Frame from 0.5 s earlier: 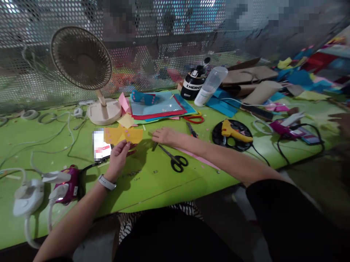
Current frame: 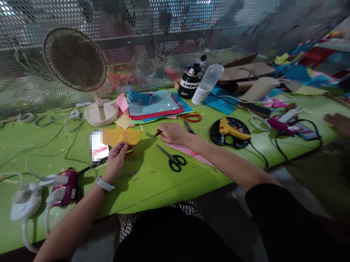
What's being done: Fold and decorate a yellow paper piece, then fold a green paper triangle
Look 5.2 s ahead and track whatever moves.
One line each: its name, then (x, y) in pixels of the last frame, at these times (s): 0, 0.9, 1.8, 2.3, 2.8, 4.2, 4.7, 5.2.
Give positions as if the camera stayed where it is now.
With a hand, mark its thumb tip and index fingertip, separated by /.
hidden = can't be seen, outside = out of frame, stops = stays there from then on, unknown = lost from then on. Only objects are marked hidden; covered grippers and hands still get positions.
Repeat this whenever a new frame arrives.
metal tweezers: (157, 135) (233, 130) (232, 141) (221, 134) (153, 148) (157, 139) (151, 138) (152, 139)
left hand: (129, 145)/(130, 142) (130, 143)/(130, 141) (132, 144)/(132, 142) (134, 146)/(133, 145) (132, 149)/(134, 149) (132, 149)/(133, 149) (130, 148)/(132, 146) (130, 148)/(132, 146)
right hand: (162, 134)/(158, 134) (220, 129)/(217, 128) (222, 138)/(218, 138) (211, 132)/(208, 133) (144, 150)/(139, 148) (150, 139)/(149, 138) (145, 137)/(145, 135) (145, 137)/(145, 135)

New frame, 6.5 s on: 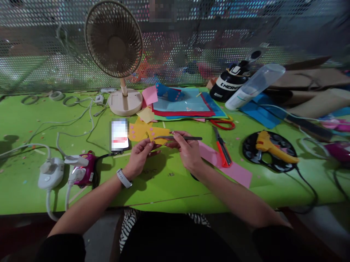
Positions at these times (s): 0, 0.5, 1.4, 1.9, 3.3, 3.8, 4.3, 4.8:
yellow folded paper piece: (149, 134) (152, 135) (150, 139) (144, 144) (192, 89) stops
metal tweezers: (180, 138) (193, 132) (192, 145) (183, 150) (218, 87) (175, 137) (171, 139) (173, 134)
left hand: (154, 144)/(155, 143) (158, 146)/(158, 144) (159, 147)/(159, 146) (153, 143)/(148, 138) (152, 141)/(152, 139) (154, 144)/(155, 142) (156, 147)/(158, 145) (157, 148)/(158, 145)
right hand: (174, 135)/(172, 134) (180, 128)/(175, 127) (167, 141)/(163, 143) (161, 147)/(158, 150) (210, 78)/(203, 90) (166, 136)/(162, 133) (178, 135)/(164, 133) (174, 119)/(171, 120)

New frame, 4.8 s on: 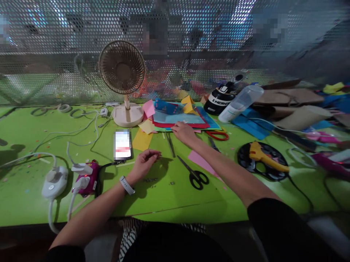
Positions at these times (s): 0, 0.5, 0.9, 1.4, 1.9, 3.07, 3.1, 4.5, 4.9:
right hand: (174, 130)/(172, 131) (176, 131)/(174, 132) (173, 130)/(173, 130) (170, 128)/(171, 130) (170, 129)/(170, 127) (178, 120)/(176, 112) (178, 119)/(177, 111) (170, 126)/(171, 121) (178, 127)/(170, 116)

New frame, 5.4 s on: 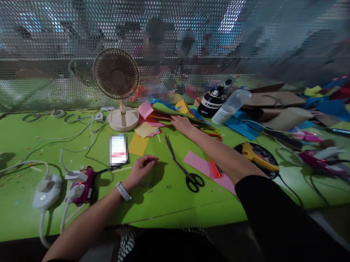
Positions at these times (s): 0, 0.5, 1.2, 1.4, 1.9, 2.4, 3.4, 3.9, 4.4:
green paper sheet: (164, 108) (166, 108) (165, 115) (165, 115) (166, 112) (170, 115) (184, 121) (189, 123) (132, 109)
stack of colored sheets: (177, 113) (178, 113) (178, 114) (177, 114) (177, 114) (178, 115) (180, 115) (189, 118) (189, 118)
left hand: (155, 162)/(158, 160) (156, 162)/(158, 160) (156, 162)/(158, 161) (156, 162)/(158, 161) (156, 163)/(158, 161) (157, 157)/(155, 155) (168, 114)/(164, 118) (169, 151)/(166, 123) (119, 125)/(114, 116)
right hand: (174, 123)/(172, 123) (172, 129)/(172, 122) (172, 131)/(169, 125) (172, 130)/(170, 126) (176, 123)/(173, 124) (175, 122)/(174, 123) (206, 117)/(199, 115) (236, 107)/(226, 107) (184, 173)/(183, 147)

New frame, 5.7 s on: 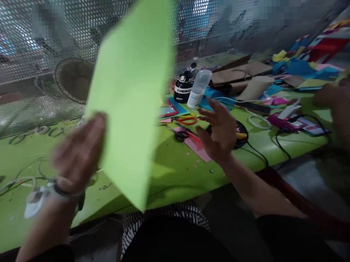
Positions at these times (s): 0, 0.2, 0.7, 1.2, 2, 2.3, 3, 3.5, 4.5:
green paper sheet: (152, 145) (160, 149) (169, 164) (155, 161) (146, 160) (144, 158) (147, 157) stops
right hand: (194, 131)/(209, 107) (189, 147)/(194, 127) (190, 165)/(176, 161) (189, 165)/(173, 166) (165, 151)/(161, 139) (160, 177)/(150, 160) (162, 179)/(154, 161) (164, 179)/(155, 160) (164, 177)/(156, 158)

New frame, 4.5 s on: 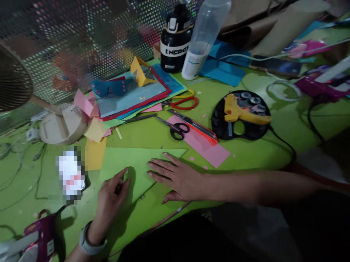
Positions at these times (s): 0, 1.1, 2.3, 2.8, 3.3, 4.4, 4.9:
green paper sheet: (134, 171) (136, 170) (130, 175) (129, 177) (132, 183) (130, 186) (138, 177)
left hand: (128, 181)/(126, 170) (127, 181)/(127, 167) (142, 195)/(158, 186) (179, 191)/(172, 167) (150, 248)/(136, 209) outside/(124, 224) (143, 214)/(129, 178)
right hand: (162, 204)/(148, 174) (161, 203)/(147, 174) (178, 179)/(169, 159) (178, 179)/(168, 161) (183, 177)/(173, 156) (181, 181)/(171, 156) (144, 170)/(141, 151)

